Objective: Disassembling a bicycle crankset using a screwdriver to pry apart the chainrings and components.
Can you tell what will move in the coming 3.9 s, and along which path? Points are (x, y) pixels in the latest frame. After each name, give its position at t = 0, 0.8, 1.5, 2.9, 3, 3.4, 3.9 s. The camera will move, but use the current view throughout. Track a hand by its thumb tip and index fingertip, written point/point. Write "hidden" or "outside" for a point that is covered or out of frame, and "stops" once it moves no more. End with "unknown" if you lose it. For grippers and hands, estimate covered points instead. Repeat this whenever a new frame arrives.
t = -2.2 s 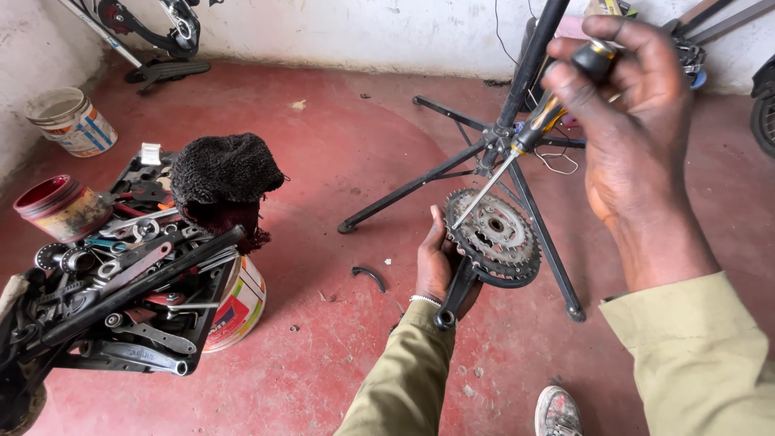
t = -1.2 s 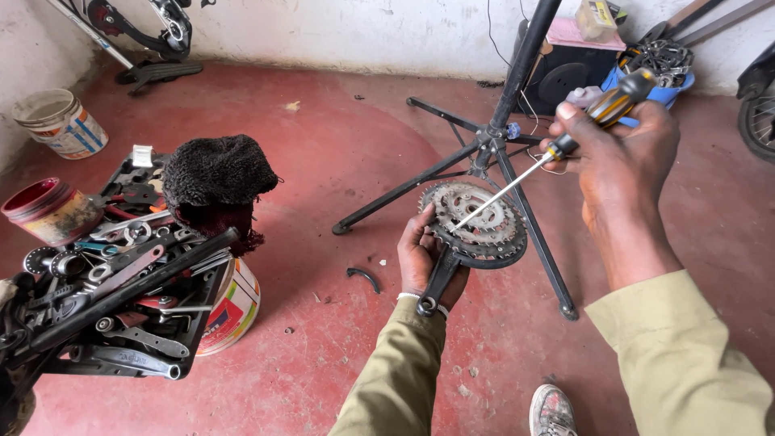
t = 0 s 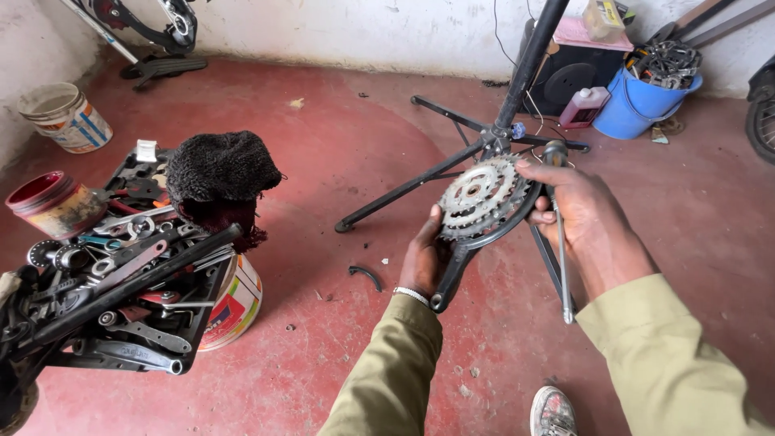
bicycle crankset with black crank arm: (486, 202) (468, 202) (477, 210) (481, 206) (474, 207) (470, 207) (466, 205)
black and yellow screwdriver: (559, 218) (549, 210) (567, 215) (578, 154) (575, 155) (574, 150) (577, 145)
left hand: (444, 203)/(461, 207) (402, 174)/(459, 186) (443, 208)/(445, 194) (482, 204)/(467, 174) (476, 200)/(463, 172) (471, 197)/(456, 177) (471, 199)/(454, 175)
right hand: (514, 161)/(537, 172) (499, 163)/(518, 171) (507, 165)/(522, 169) (629, 112)/(656, 138) (623, 109)/(659, 133) (622, 108)/(663, 132) (622, 100)/(673, 115)

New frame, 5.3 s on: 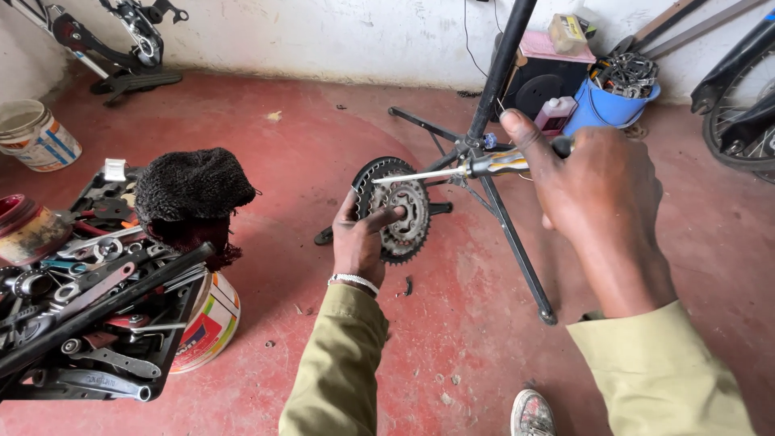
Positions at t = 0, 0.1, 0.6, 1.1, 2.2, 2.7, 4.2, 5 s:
bicycle crankset with black crank arm: (395, 211) (390, 210) (395, 219) (396, 217) (391, 213) (388, 215) (401, 219) (422, 246)
black and yellow screwdriver: (477, 168) (476, 171) (479, 173) (486, 173) (480, 176) (450, 171) (457, 176) (426, 178)
left hand: (403, 212)/(381, 187) (397, 214)/(358, 184) (410, 219)/(394, 186) (395, 191)/(376, 185) (390, 187)/(381, 190) (376, 188)/(370, 206) (392, 198)/(383, 200) (411, 217)/(407, 228)
right hand: (507, 112)/(552, 167) (510, 119)/(543, 137) (507, 131)/(555, 199) (499, 157)/(508, 169) (503, 149)/(507, 162) (472, 174)/(494, 166) (478, 167)/(502, 161) (414, 141)/(422, 143)

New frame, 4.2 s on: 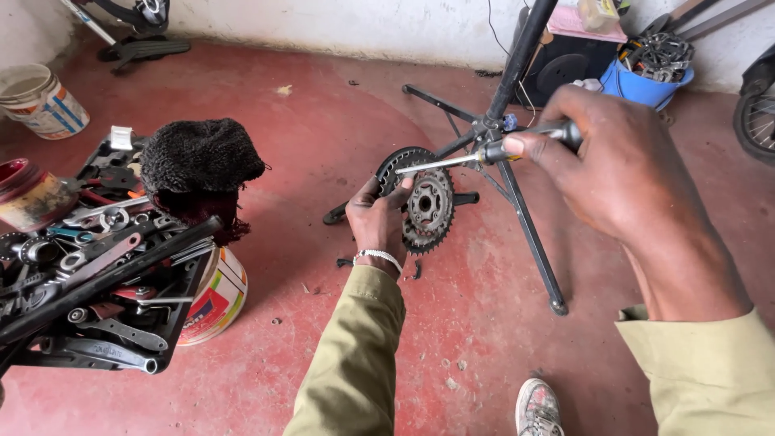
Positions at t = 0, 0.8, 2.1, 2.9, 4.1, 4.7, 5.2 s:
bicycle crankset with black crank arm: (419, 200) (440, 230) (448, 245) (467, 264) (455, 255) (458, 263) (474, 272)
black and yellow screwdriver: (487, 154) (458, 153) (489, 172) (491, 201) (506, 209) (516, 220) (525, 214)
left hand: (411, 177)/(401, 179) (430, 198)/(424, 210) (433, 217)/(430, 221) (445, 237)/(429, 237) (432, 227)/(411, 231) (437, 233)/(436, 236) (452, 238)/(448, 244)
right hand: (512, 144)/(539, 139) (447, 110)/(457, 112) (487, 123)/(524, 189) (497, 151)/(546, 167) (537, 216)/(527, 198) (532, 214)/(531, 212) (522, 174)/(563, 204)

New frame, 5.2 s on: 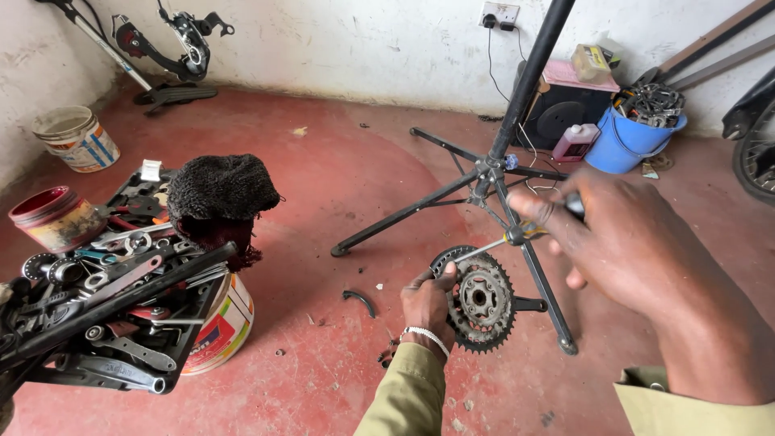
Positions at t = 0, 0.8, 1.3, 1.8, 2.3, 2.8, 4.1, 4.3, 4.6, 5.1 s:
bicycle crankset with black crank arm: (476, 298) (467, 287) (469, 285) (473, 283) (477, 285) (479, 284) (483, 285) (487, 285) (490, 285) (482, 275)
black and yellow screwdriver: (518, 234) (509, 218) (503, 209) (493, 207) (494, 199) (497, 201) (503, 197) (505, 196) (517, 203) (530, 195)
left hand: (454, 264)/(450, 270) (446, 257)/(445, 262) (443, 254)/(430, 275) (428, 252)/(441, 252) (429, 254)/(445, 258) (431, 255)/(446, 256) (434, 253)/(443, 253) (437, 253)/(444, 255) (440, 259)/(444, 246) (403, 230)/(460, 235)
right hand: (513, 197)/(553, 226) (518, 181)/(521, 155) (514, 177)/(520, 157) (509, 186)/(525, 138) (524, 176)/(533, 120) (526, 171)/(543, 128) (520, 165)/(542, 123) (552, 163)/(543, 110) (526, 158)/(562, 140) (566, 147)/(588, 120)

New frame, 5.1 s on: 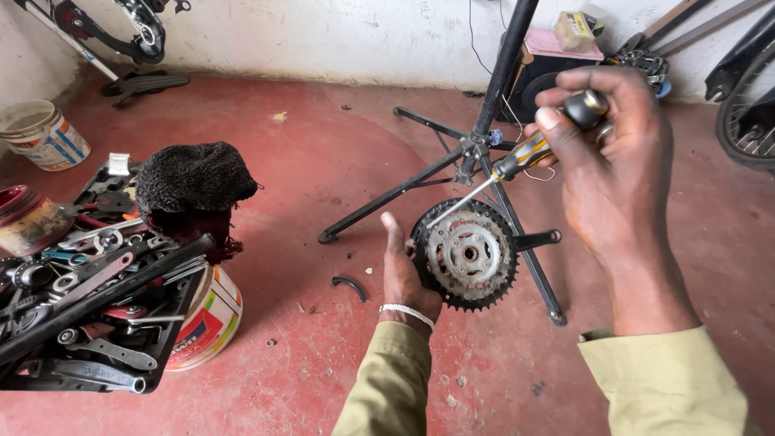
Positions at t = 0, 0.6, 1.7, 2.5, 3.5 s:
bicycle crankset with black crank arm: (466, 254) (468, 256) (464, 248) (461, 234) (468, 257)
black and yellow screwdriver: (507, 167) (556, 160) (618, 163) (511, 247) (573, 195)
left hand: (382, 212)/(443, 214) (396, 238)/(424, 246) (403, 223)/(424, 220) (411, 205)/(433, 208) (457, 229)/(451, 224)
right hand: (544, 114)/(566, 83) (617, 92)/(644, 67) (716, 102)/(720, 97) (513, 214)/(523, 224) (665, 151)/(664, 161)

